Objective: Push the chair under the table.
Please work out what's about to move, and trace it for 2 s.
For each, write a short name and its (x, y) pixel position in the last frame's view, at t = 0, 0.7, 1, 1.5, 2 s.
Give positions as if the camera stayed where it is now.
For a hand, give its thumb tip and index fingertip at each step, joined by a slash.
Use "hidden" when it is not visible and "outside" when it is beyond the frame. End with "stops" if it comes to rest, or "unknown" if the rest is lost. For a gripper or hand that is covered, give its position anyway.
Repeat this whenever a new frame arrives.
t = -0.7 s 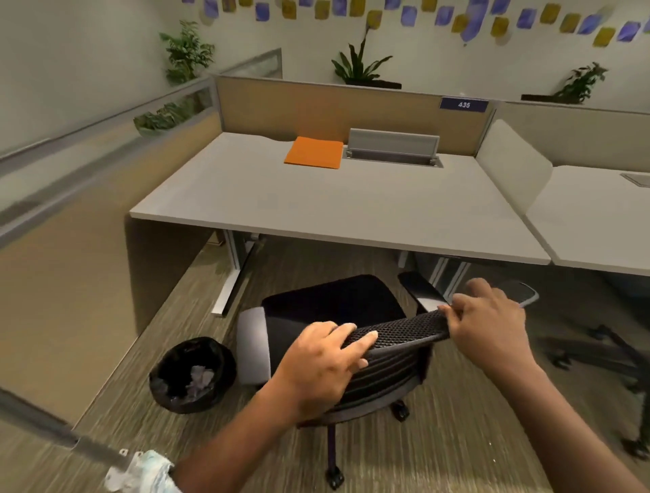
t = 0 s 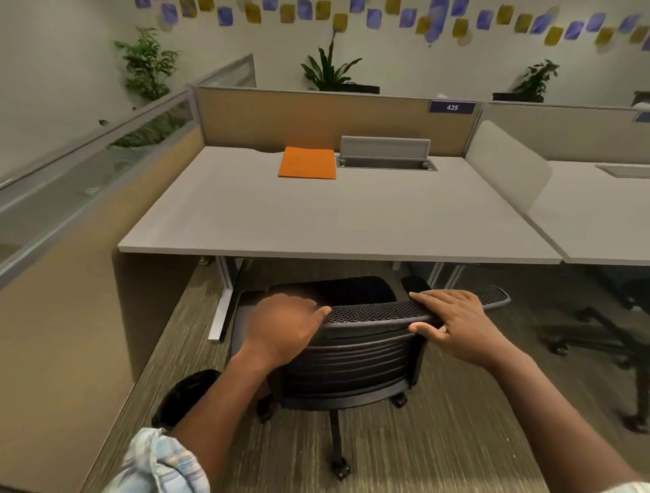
black mesh-back office chair: (345, 356) (330, 303) (340, 285) (338, 266) (326, 256)
left hand: (324, 307)/(316, 304) (280, 251)/(281, 258) (276, 237)/(268, 253) (281, 225)/(273, 241) (276, 214)/(267, 236)
right hand: (413, 321)/(410, 292) (359, 275)/(370, 263) (354, 259)/(366, 250) (353, 240)/(365, 237) (350, 221)/(358, 227)

